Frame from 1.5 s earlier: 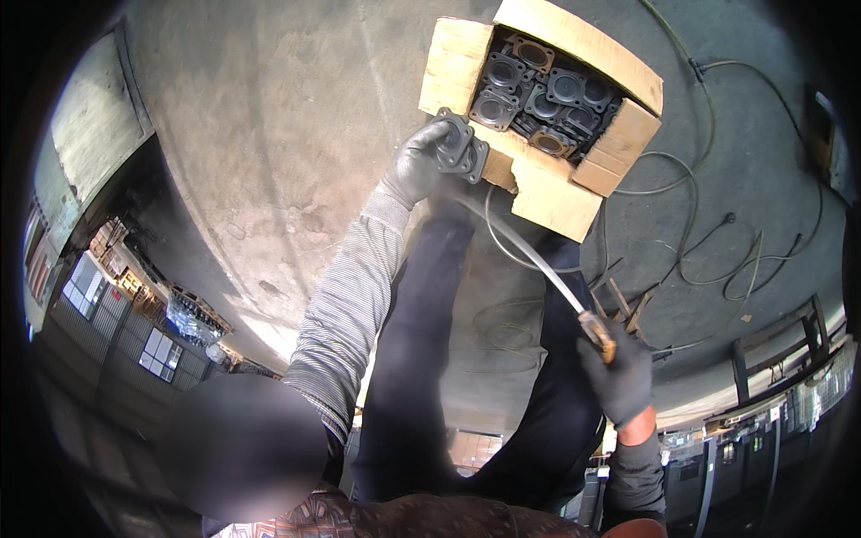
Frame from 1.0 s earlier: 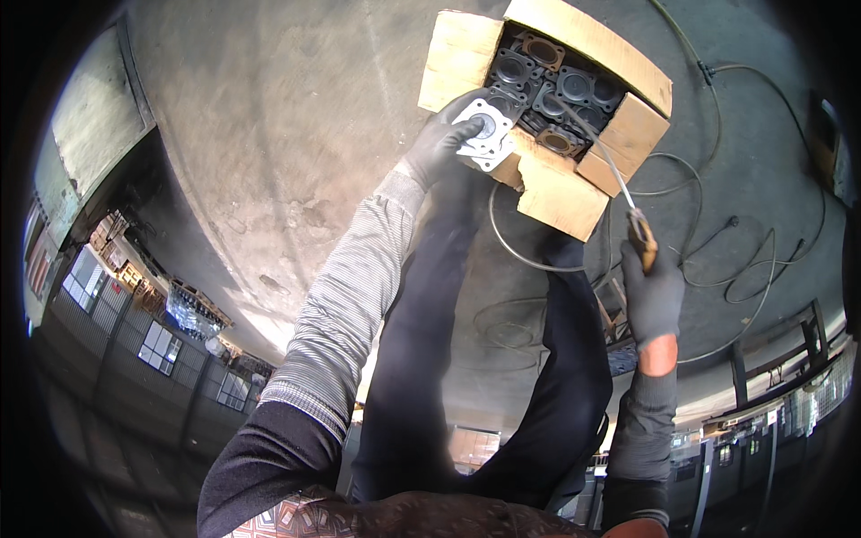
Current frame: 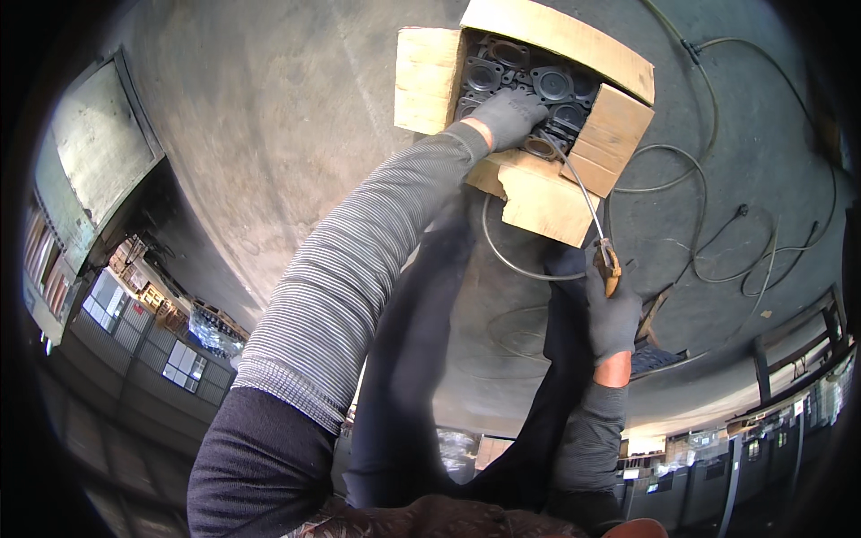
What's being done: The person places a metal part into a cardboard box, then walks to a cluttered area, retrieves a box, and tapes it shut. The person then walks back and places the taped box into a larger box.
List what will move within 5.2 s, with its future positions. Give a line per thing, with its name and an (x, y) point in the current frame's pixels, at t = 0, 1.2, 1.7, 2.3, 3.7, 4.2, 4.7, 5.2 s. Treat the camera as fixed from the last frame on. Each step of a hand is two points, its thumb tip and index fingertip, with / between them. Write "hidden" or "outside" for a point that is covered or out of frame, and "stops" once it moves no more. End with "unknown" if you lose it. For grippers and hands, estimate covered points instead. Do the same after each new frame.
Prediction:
orange air blow gun with long nozzle and hose: (608, 265) (615, 255) (614, 257) (622, 252) (676, 271) (612, 202) (598, 225) (606, 229)
square metal flange cover: hidden hidden hidden (500, 55) (488, 189) (545, 213) (545, 224) (552, 230)
left hand: (531, 120)/(540, 115) (497, 93)/(507, 84) (507, 87)/(511, 81) (490, 46)/(478, 35) (478, 200)/(477, 160) (520, 216)/(529, 180) (529, 219)/(541, 209) (537, 227)/(541, 210)
right hand: (592, 273)/(605, 262) (597, 262)/(600, 259) (599, 263)/(602, 257) (604, 257)/(603, 253) (648, 283)/(656, 264) (573, 223)/(580, 209) (558, 239)/(571, 215) (565, 243)/(574, 222)

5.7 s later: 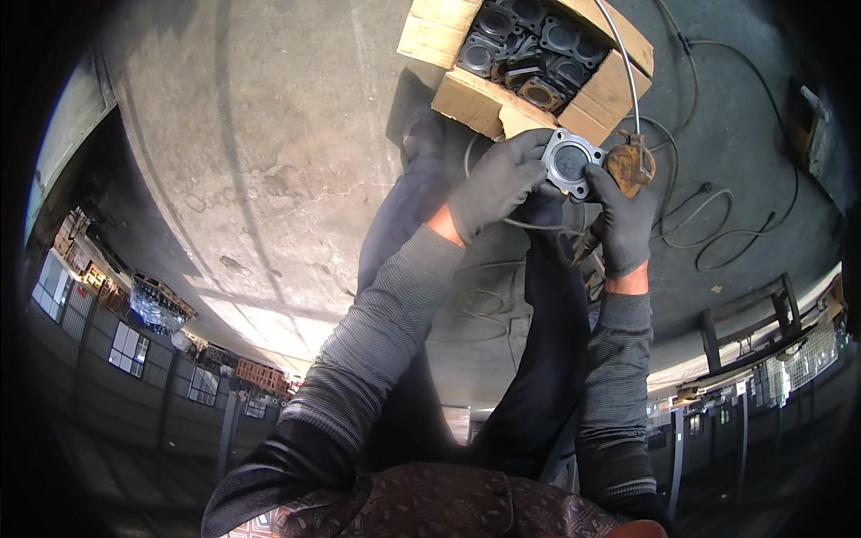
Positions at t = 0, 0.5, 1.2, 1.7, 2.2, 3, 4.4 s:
orange air blow gun with long nozzle and hose: (631, 165) (603, 173) (615, 173) (634, 178) (610, 178) (593, 185) (580, 186)
square metal flange cover: (570, 164) (558, 171) (565, 171) (574, 165) (551, 140) (541, 130) (540, 135)
left hand: (555, 164)/(566, 141) (547, 168)/(534, 173) (555, 162)/(539, 166) (556, 167)/(563, 144) (543, 125)/(544, 107) (529, 108)/(543, 98) (521, 114)/(530, 107)
right hand: (597, 167)/(596, 160) (573, 181)/(581, 168) (580, 180)/(587, 168) (596, 177)/(597, 171) (561, 165)/(567, 164) (539, 179)/(545, 153) (537, 168)/(536, 158)

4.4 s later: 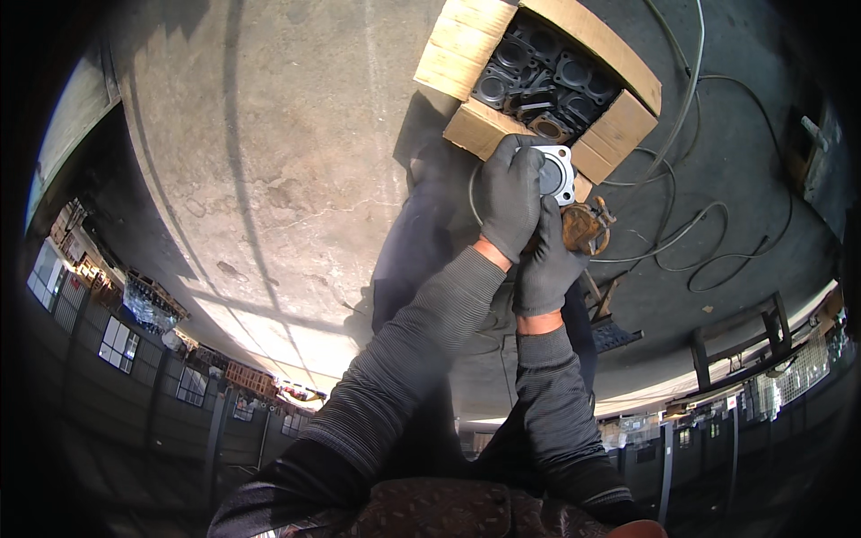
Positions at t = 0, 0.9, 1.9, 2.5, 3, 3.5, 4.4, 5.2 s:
orange air blow gun with long nozzle and hose: (585, 227) (594, 224) (585, 221) (602, 204) (594, 195) (592, 192) (571, 199) (573, 204)
square metal flange cover: (550, 176) (555, 176) (545, 175) (557, 165) (550, 157) (555, 152) (539, 148) (543, 154)
left hand: (534, 155)/(543, 147) (553, 154)/(558, 149) (540, 167)/(545, 154) (522, 142)/(537, 128) (549, 162)/(559, 146) (554, 148)/(562, 129) (534, 134)/(541, 130) (546, 140)/(546, 137)
right hand: (546, 209)/(546, 198) (550, 209)/(549, 208) (544, 211)/(544, 200) (569, 191)/(565, 185) (565, 185)/(560, 185) (558, 183)/(548, 177) (534, 183)/(536, 180) (537, 195)/(540, 182)

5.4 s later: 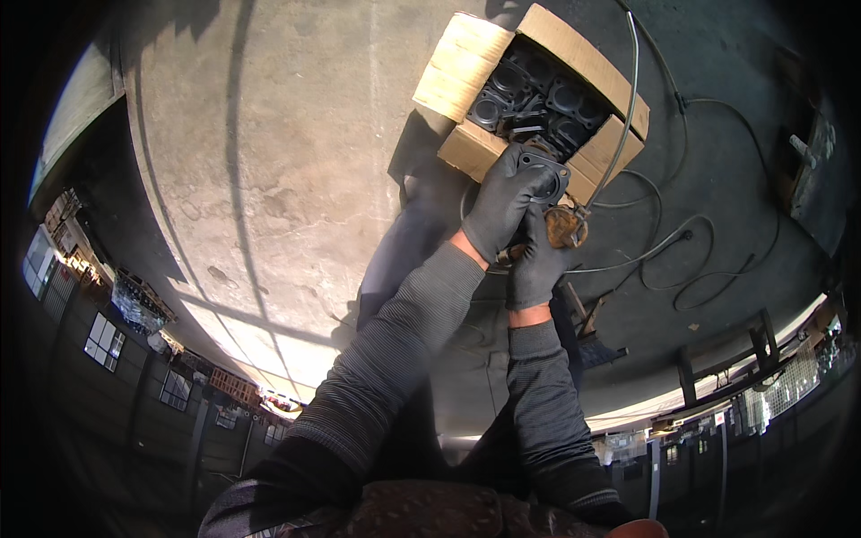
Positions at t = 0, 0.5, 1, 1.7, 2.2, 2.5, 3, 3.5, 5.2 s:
orange air blow gun with long nozzle and hose: (566, 226) (556, 220) (568, 218) (577, 240) (595, 221) (588, 218) (584, 214) (580, 214) (645, 275)
square metal flange cover: (542, 176) (528, 175) (533, 173) (513, 180) (552, 186) (545, 182) (541, 179) (540, 180) hidden
left hand: (548, 166)/(552, 164) (527, 165)/(526, 158) (519, 156)/(539, 151) (501, 134)/(547, 138) (539, 169)/(544, 138) (551, 182)/(545, 145) (550, 176)/(549, 155) (543, 169)/(545, 157) (416, 174)/(418, 154)
right hand: (523, 216)/(528, 209) (524, 209)/(524, 204) (533, 205)/(537, 198) (537, 226)/(552, 202) (562, 211)/(559, 197) (547, 213)/(544, 205) (544, 209)/(544, 201) (539, 206)/(547, 195) (623, 274)/(631, 262)

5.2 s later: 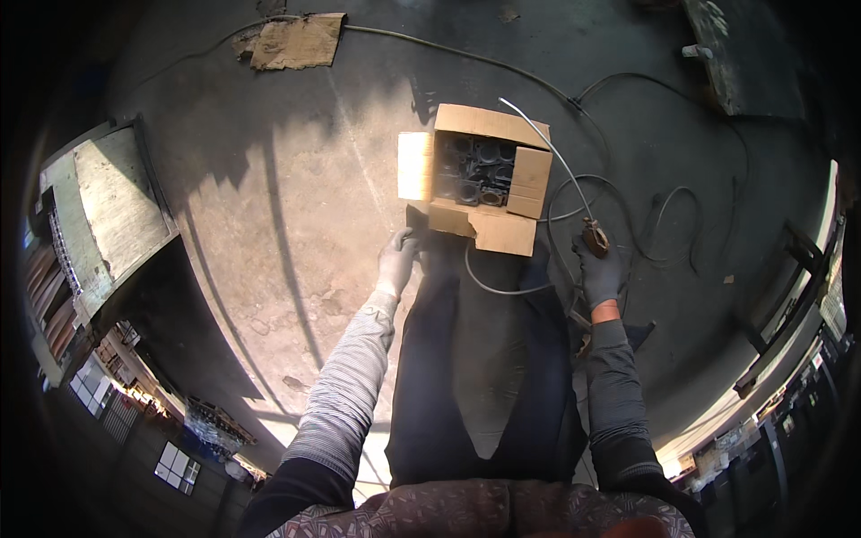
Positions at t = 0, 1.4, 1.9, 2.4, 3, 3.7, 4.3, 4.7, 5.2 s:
orange air blow gun with long nozzle and hose: (595, 238) (686, 362) (732, 346) (744, 307) hidden hidden hidden hidden hidden
left hand: (413, 241)/(412, 229) (541, 214)/(542, 218) (751, 45)/(740, 42) (746, 115)/(738, 101) (801, 124)/(798, 120) unknown
right hand: (575, 246)/(580, 235) (688, 351)/(689, 350) (735, 331)/(730, 335) (744, 295)/(739, 296) (778, 278)/(775, 279) (836, 257)/(836, 255) (843, 245)/(841, 244) unknown

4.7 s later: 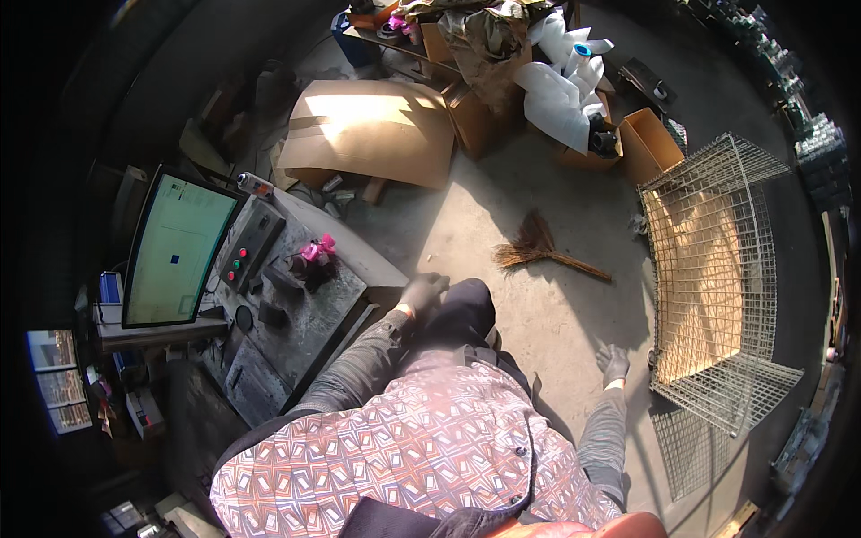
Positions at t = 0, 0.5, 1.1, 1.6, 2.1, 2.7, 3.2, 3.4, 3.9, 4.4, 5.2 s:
left hand: (448, 280)/(447, 288) (482, 167)/(486, 170) (542, 169)/(536, 167) (580, 143)/(576, 146) (607, 222)/(608, 222) (598, 240)/(599, 243) (582, 178)/(578, 186) (584, 182)/(581, 190) (579, 209)/(575, 217) (561, 255)/(559, 261) (517, 159)/(521, 166)
right hand: (612, 345)/(609, 344) (629, 282)/(626, 283) (647, 166)/(645, 169) (639, 152)/(635, 160) (625, 146)/(624, 154) (643, 155)/(643, 160) (656, 169)/(654, 173) (653, 167)/(651, 170) (624, 137)/(622, 140) (586, 129)/(589, 127) (652, 154)/(649, 155)

